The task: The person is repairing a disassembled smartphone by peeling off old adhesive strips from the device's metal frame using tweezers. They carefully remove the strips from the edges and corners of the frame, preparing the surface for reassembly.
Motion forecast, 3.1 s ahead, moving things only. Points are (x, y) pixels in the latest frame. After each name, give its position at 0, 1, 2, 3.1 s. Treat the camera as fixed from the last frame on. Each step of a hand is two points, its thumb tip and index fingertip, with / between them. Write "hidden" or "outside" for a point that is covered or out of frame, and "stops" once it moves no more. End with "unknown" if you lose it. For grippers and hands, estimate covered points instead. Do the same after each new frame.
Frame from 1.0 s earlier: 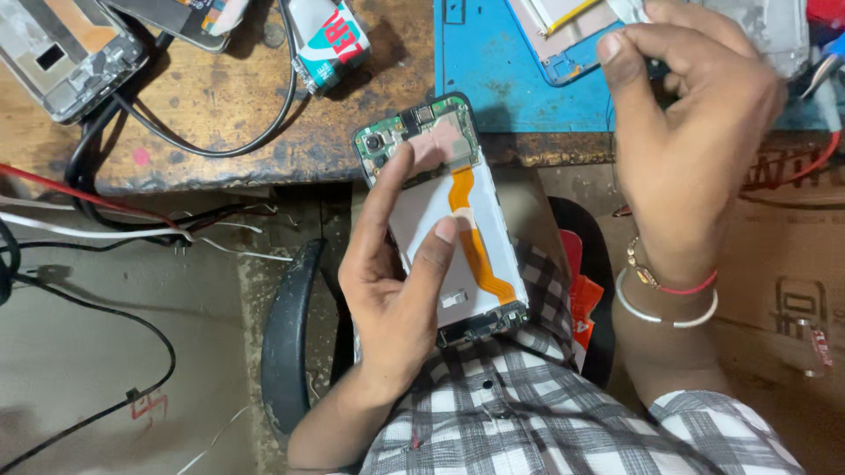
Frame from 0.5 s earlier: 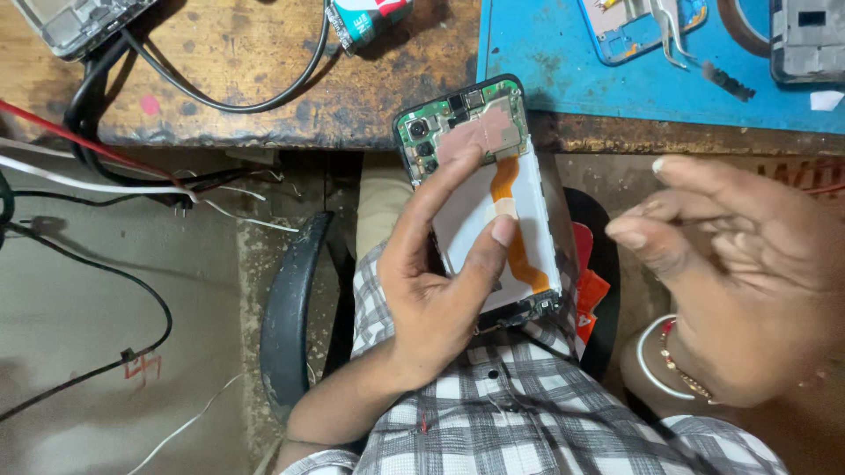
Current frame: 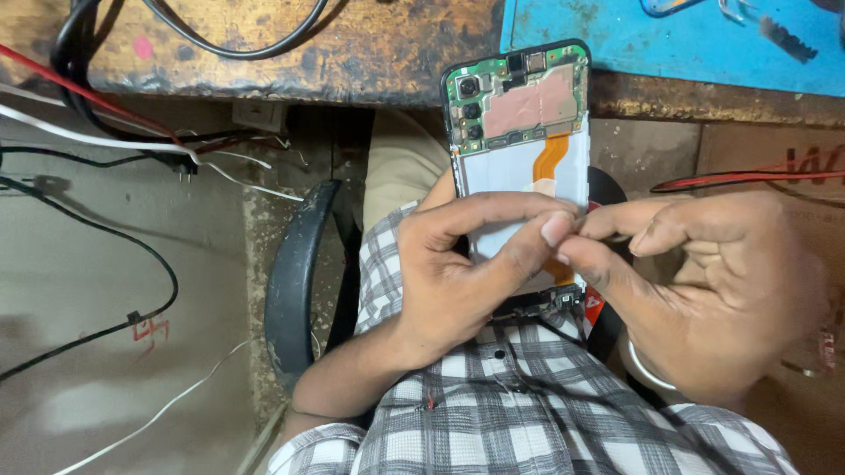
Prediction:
opened smartphone with green circuit board and orange flex cable: (519, 178) (538, 173) (596, 232) (588, 244)
left hand: (553, 225)/(557, 223) (556, 227)/(521, 159) (541, 223)/(539, 180) (551, 250)/(559, 206)
right hand: (589, 252)/(648, 219) (604, 221)/(617, 202) (607, 248)/(617, 227) (600, 269)/(615, 245)

